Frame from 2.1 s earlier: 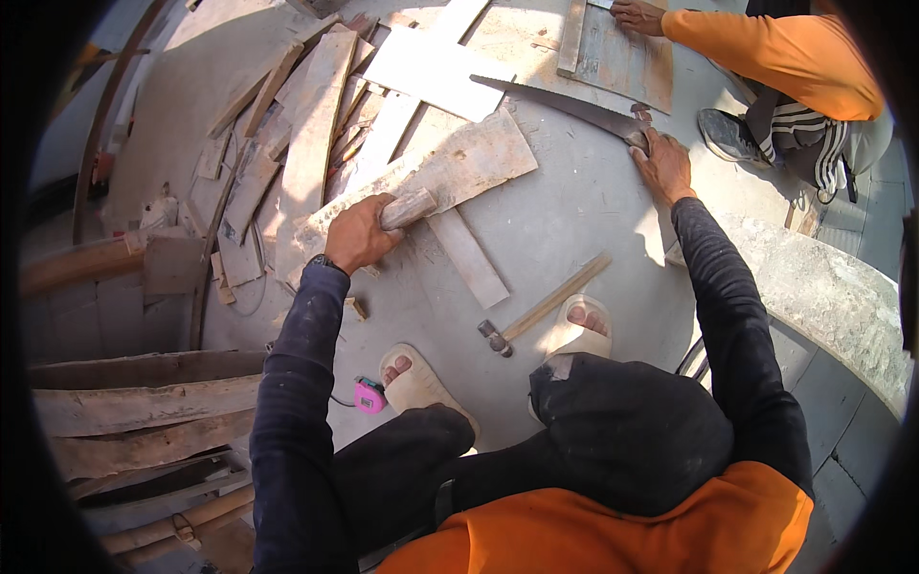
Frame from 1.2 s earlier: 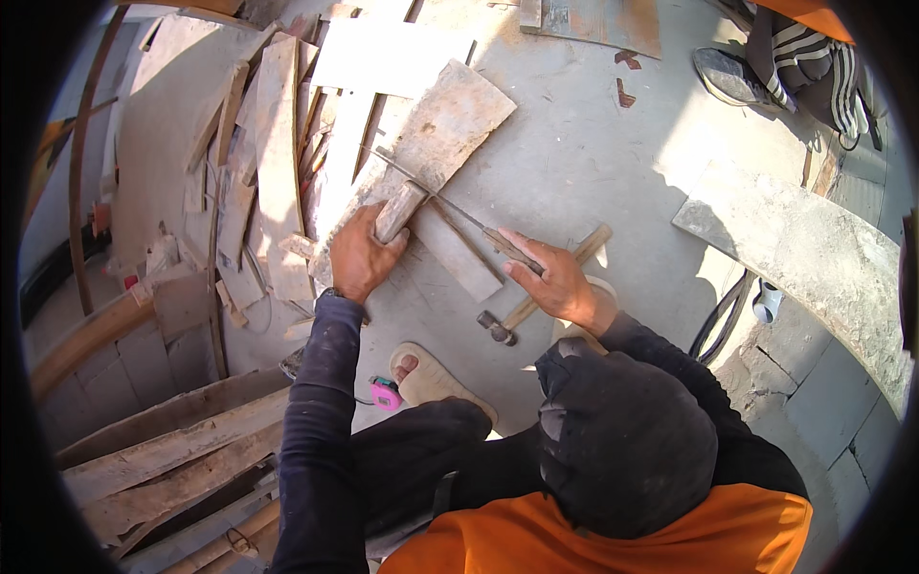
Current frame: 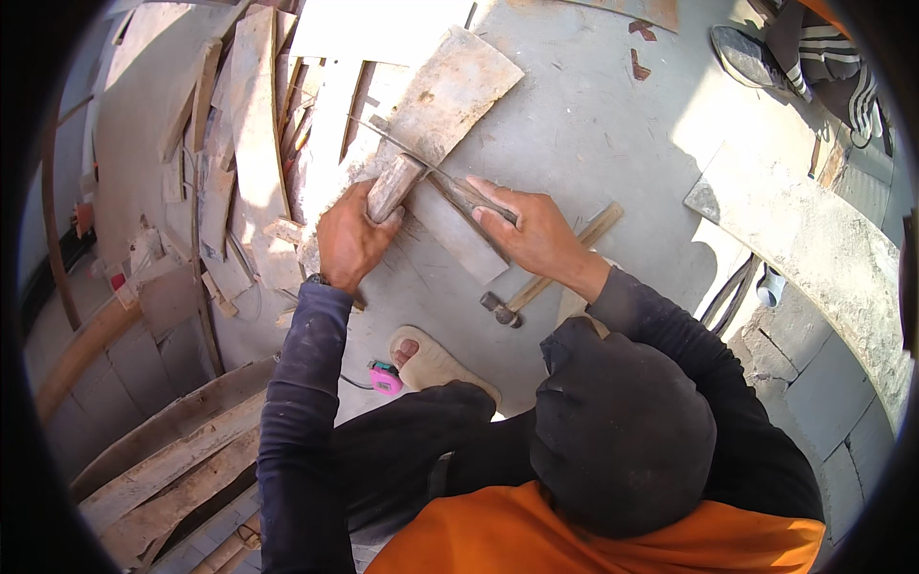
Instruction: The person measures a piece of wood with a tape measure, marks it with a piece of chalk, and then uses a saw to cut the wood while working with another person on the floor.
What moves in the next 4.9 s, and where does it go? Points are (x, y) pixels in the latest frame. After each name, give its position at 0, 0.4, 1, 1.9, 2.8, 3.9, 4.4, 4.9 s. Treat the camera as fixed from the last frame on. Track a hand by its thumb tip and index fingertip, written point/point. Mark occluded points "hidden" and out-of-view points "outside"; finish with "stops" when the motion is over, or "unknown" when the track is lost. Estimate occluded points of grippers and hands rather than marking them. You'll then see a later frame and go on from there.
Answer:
hand saw with wooden handle: (442, 177) (446, 183) (472, 195) (458, 177) (485, 201) (468, 186) (498, 206) (479, 189)
right hand: (491, 219)/(485, 189) (490, 225)/(486, 193) (518, 246)/(512, 214) (510, 224)/(503, 196) (551, 268)/(549, 238) (533, 245)/(532, 214) (560, 266)/(559, 235) (544, 253)/(543, 221)

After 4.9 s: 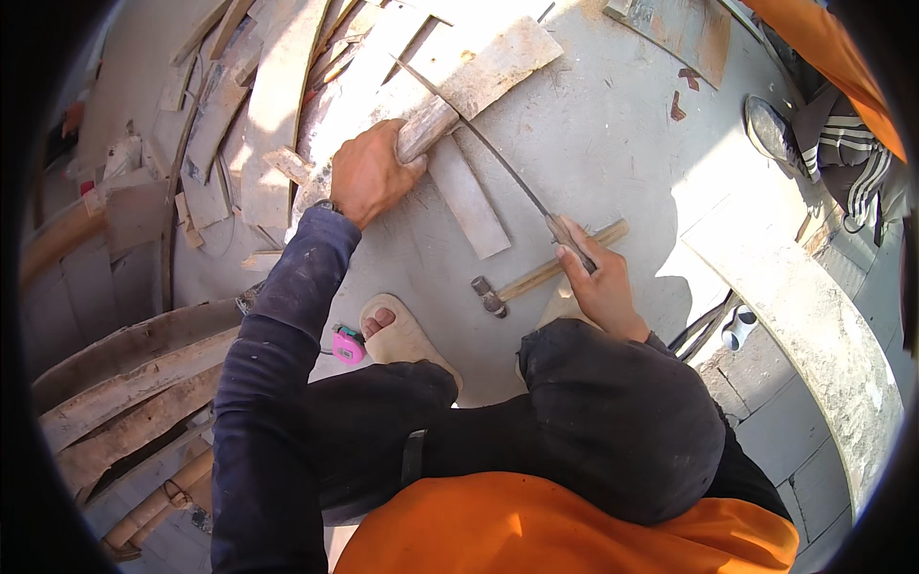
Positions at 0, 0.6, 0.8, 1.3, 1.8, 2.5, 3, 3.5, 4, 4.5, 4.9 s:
hand saw with wooden handle: (510, 169) (496, 151) (510, 166) (485, 131) (488, 148) (488, 140) (485, 137) (510, 162) (525, 173) (476, 125) (469, 119)
wooden board with attached batten: (421, 132) (420, 129) (424, 128) (419, 120) (411, 128) (414, 125) (408, 122) (408, 125) (404, 123) stops
left hand: (423, 157)/(401, 129) (421, 160)/(399, 128) (420, 158)/(397, 127) (423, 154)/(399, 126) (416, 157)/(393, 127) (416, 157)/(395, 126) (413, 151)/(388, 125) (408, 153)/(384, 128) stops
right hand: (559, 248)/(561, 217) (553, 233)/(556, 202) (563, 253)/(567, 222) (542, 210)/(545, 179) (544, 220)/(548, 191) (542, 211)/(544, 179) (534, 198)/(535, 168) (575, 238)/(576, 207) (582, 249)/(584, 216) (546, 204)/(547, 172) (541, 196)/(540, 167)

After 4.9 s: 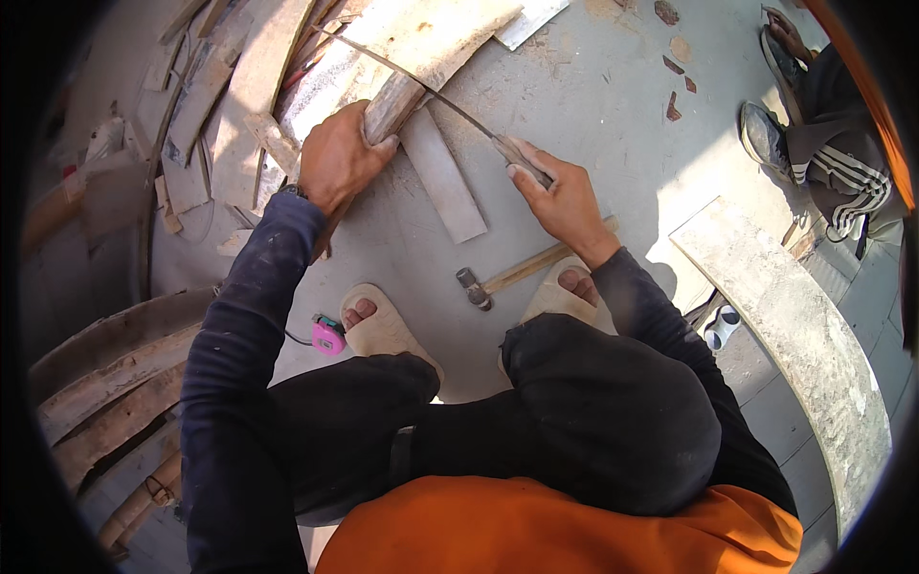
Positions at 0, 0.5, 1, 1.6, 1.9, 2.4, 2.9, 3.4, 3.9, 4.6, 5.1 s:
hand saw with wooden handle: (457, 109) (462, 120) (501, 160) (469, 128) (510, 169) (462, 128) (464, 122) (497, 154) (515, 159) (489, 155) (566, 8)
wooden board with attached batten: (386, 109) (379, 114) (372, 115) (368, 112) (362, 115) (358, 114) (358, 113) (354, 110) (353, 112) (369, 134) (304, 184)
left hand: (389, 144)/(365, 116) (384, 143)/(360, 118) (377, 147)/(352, 119) (377, 142)/(348, 115) (374, 142)/(347, 116) (372, 145)/(343, 118) (372, 139)/(341, 115) (370, 137)/(334, 112) (370, 140)/(335, 111) (382, 164)/(359, 130) (292, 142)/(296, 102)
right hand: (528, 189)/(528, 160) (526, 188)/(527, 158) (547, 224)/(550, 190) (525, 194)/(525, 158) (557, 234)/(557, 196) (524, 197)/(520, 160) (517, 185)/(514, 147) (545, 218)/(544, 182) (574, 222)/(574, 186) (550, 229)/(549, 193) (590, 88)/(598, 58)

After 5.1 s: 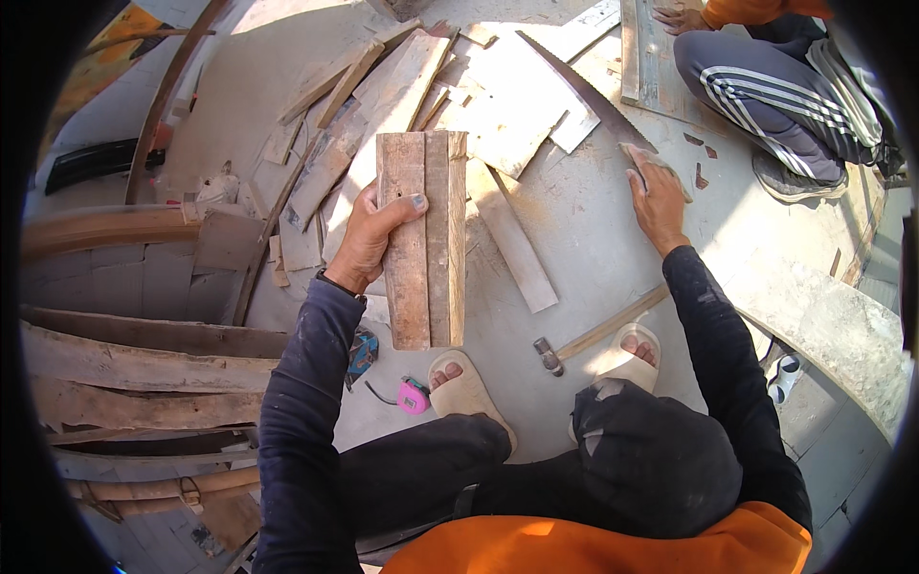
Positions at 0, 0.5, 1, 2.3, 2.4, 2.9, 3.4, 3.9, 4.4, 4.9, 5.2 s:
wooden board with attached batten: (424, 238) (470, 206) (438, 219) (380, 171) (370, 172) (391, 198) (423, 222) (357, 281) (317, 339) (316, 344) (401, 321)
pink and teal tape measure: (412, 396) (412, 396) (412, 396) (412, 396) (412, 396) (412, 396) (412, 396) (412, 396) (412, 396) (405, 391) (466, 291)
left hand: (421, 204)/(419, 182) (448, 273)/(466, 211) (441, 280)/(463, 234) (398, 210)/(396, 185) (394, 215)/(391, 188) (437, 247)/(429, 213) (432, 261)/(419, 229) (321, 276)/(350, 256) (282, 346)/(300, 324) (350, 345)/(368, 332) (422, 298)/(449, 291)
right hand: (630, 175)/(631, 147) (539, 151)/(506, 159) (490, 193)/(492, 193) (477, 237)/(471, 165) (469, 263)/(462, 175) (447, 239)/(433, 158) (437, 251)/(440, 193) (492, 283)/(500, 250) (446, 395)/(431, 382) (415, 401)/(401, 376) (453, 266)/(471, 284)

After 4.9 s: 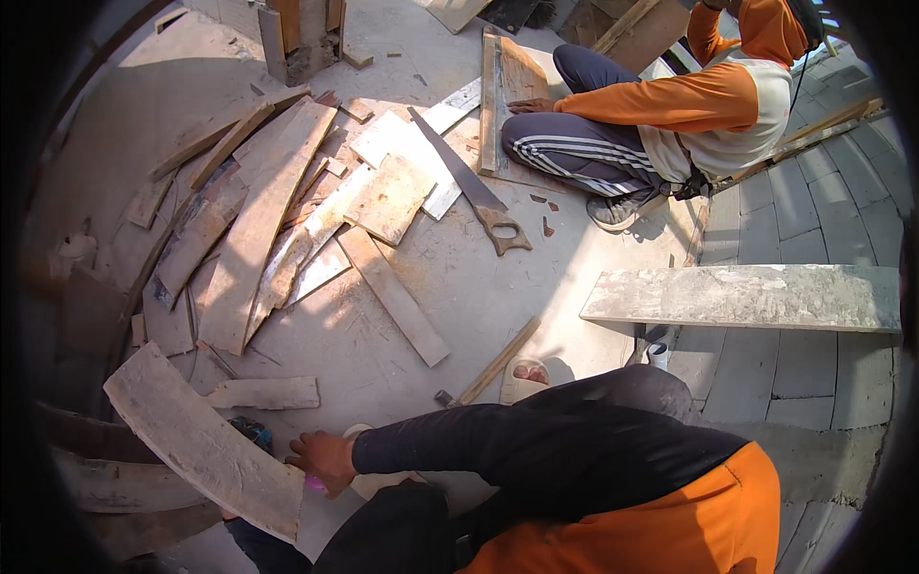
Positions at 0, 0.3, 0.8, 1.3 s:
wooden board with attached batten: (205, 442) (294, 402) (385, 376) (398, 395)
pink and teal tape measure: (314, 481) (368, 353) (440, 369) (459, 381)
left hand: (243, 438)/(257, 423) (314, 373)/(336, 364) (360, 350)/(389, 349) (362, 357)/(388, 365)
right hand: (329, 488)/(305, 465) (357, 326)/(369, 347) (432, 374)/(426, 367) (473, 392)/(454, 362)

